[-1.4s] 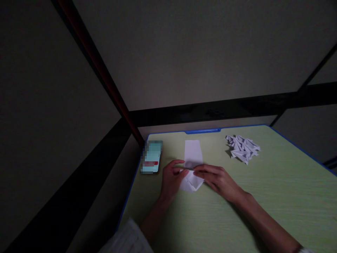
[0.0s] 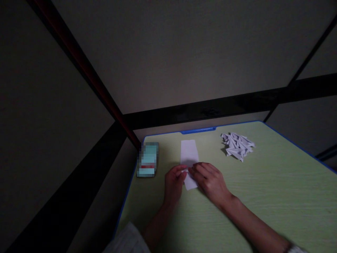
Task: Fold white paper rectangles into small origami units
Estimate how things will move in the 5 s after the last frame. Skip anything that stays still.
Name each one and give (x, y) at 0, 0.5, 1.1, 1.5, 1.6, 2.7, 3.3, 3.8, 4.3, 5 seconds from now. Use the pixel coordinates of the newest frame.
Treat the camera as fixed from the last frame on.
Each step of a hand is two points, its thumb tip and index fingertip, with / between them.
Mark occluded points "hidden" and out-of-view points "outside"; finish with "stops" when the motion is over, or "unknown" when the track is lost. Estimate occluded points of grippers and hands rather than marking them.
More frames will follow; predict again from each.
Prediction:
partly folded white origami paper: (190, 177) (189, 179) (188, 179) (186, 179) (186, 179) (193, 180) (193, 177) (199, 184) (197, 183) (192, 179)
left hand: (188, 172)/(187, 168) (189, 174)/(187, 167) (187, 173)/(187, 171) (184, 170)/(183, 171) (184, 170)/(183, 170) (189, 174)/(190, 178) (190, 171)/(189, 169) (194, 180)/(193, 177) (193, 178)/(192, 174) (190, 176)/(188, 172)
right hand: (191, 174)/(190, 175) (190, 177)/(188, 177) (190, 176)/(187, 175) (187, 179)/(183, 179) (188, 180)/(181, 180) (193, 172)/(197, 178) (196, 169)/(191, 167) (198, 173)/(197, 176) (197, 174)/(199, 176) (197, 174)/(191, 174)

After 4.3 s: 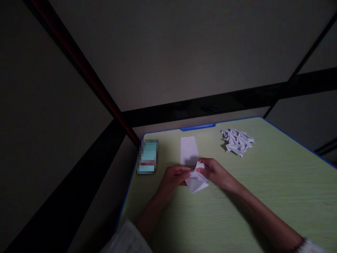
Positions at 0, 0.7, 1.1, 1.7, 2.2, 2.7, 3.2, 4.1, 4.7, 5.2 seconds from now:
partly folded white origami paper: (197, 179) (192, 175) (191, 177) (191, 175) (188, 172) (187, 173) (187, 174) (191, 175) (192, 173) (193, 173)
left hand: (193, 174)/(192, 170) (190, 172)/(188, 169) (187, 171)/(191, 178) (188, 168)/(192, 165) (191, 171)/(192, 163) (187, 170)/(187, 163) (185, 172)/(186, 165) (185, 168)/(186, 166) (185, 167)/(185, 177) (185, 168)/(187, 175)
right hand: (197, 170)/(199, 172) (197, 170)/(191, 170) (193, 175)/(187, 173) (192, 169)/(192, 171) (191, 169)/(193, 170) (191, 172)/(186, 169) (192, 174)/(185, 171) (190, 167)/(191, 172) (195, 161)/(196, 167) (194, 167)/(196, 173)

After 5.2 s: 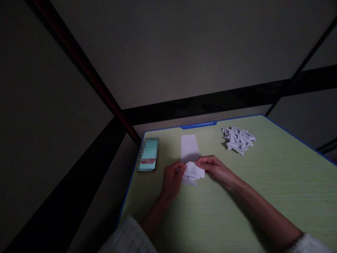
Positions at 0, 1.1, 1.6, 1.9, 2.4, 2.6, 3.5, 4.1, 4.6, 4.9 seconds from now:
partly folded white origami paper: (194, 171) (188, 171) (191, 173) (185, 169) (187, 169) (187, 169) (186, 167) (185, 170) stops
left hand: (186, 165)/(188, 172) (181, 161)/(182, 169) (187, 164)/(189, 174) (181, 163)/(186, 167) (186, 165)/(188, 169) (187, 164)/(189, 170) (186, 162)/(185, 163) (184, 161)/(185, 166) (184, 162)/(185, 162) (183, 162)/(186, 163)
right hand: (195, 164)/(197, 171) (194, 170)/(188, 165) (196, 171)/(194, 176) (189, 173)/(184, 174) (184, 170)/(189, 171) (186, 171)/(190, 170) (191, 164)/(190, 167) (190, 171)/(188, 170) (191, 171)/(189, 173) (191, 173)/(190, 176)

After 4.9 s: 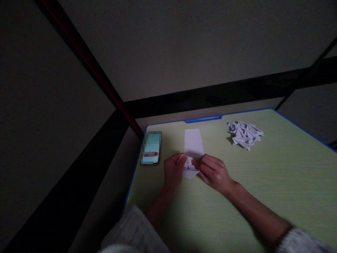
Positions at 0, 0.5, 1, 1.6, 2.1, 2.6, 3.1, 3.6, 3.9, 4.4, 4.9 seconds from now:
partly folded white origami paper: (190, 166) (190, 165) (193, 167) (196, 173) (188, 162) (190, 166) (193, 164) (192, 166) (193, 166) (200, 171) (197, 171)
left hand: (187, 156)/(190, 157) (189, 159)/(194, 157) (190, 158)/(193, 167) (191, 159)/(191, 171) (184, 154)/(184, 165) (190, 161)/(190, 167) (193, 162)/(193, 165) (195, 165)/(191, 163) (196, 164)/(190, 158) (190, 169)/(195, 165) (194, 166)/(196, 169)
right hand: (195, 167)/(194, 170) (192, 160)/(194, 168) (191, 165)/(198, 173) (190, 165)/(198, 173) (192, 164)/(190, 157) (198, 169)/(191, 170) (193, 158)/(193, 162) (191, 159)/(196, 160) (194, 157)/(197, 168) (194, 158)/(201, 168) (192, 161)/(199, 171)

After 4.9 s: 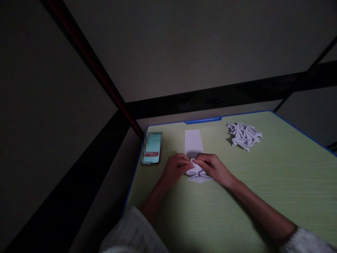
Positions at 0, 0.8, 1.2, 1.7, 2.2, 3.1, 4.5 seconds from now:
partly folded white origami paper: (197, 171) (195, 168) (199, 172) (189, 161) (192, 166) (191, 170) (190, 165)
left hand: (194, 166)/(196, 169) (189, 159)/(190, 159) (196, 162)/(192, 155) (181, 153)/(178, 162) (198, 165)/(195, 167) (195, 169)/(196, 173) (197, 164)/(197, 167)
right hand: (193, 161)/(199, 171) (191, 164)/(193, 170) (192, 170)/(199, 172) (200, 162)/(195, 152) (193, 166)/(198, 159) (197, 169)/(197, 176) (196, 161)/(198, 156)

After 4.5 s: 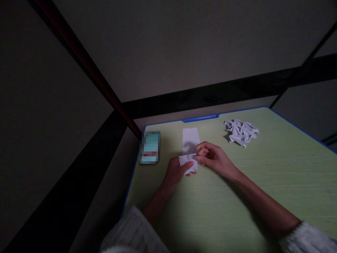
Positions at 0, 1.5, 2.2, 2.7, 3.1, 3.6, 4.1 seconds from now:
left hand: (196, 162)/(195, 165) (191, 156)/(192, 162) (193, 160)/(193, 165) (192, 160)/(194, 167) (192, 163)/(193, 168) (194, 165)/(194, 169) (192, 162)/(193, 165)
right hand: (194, 159)/(195, 154) (192, 157)/(193, 159) (191, 159)/(200, 154) (192, 160)/(194, 156) (195, 161)/(195, 165) (199, 167)/(196, 173) (195, 161)/(194, 161)

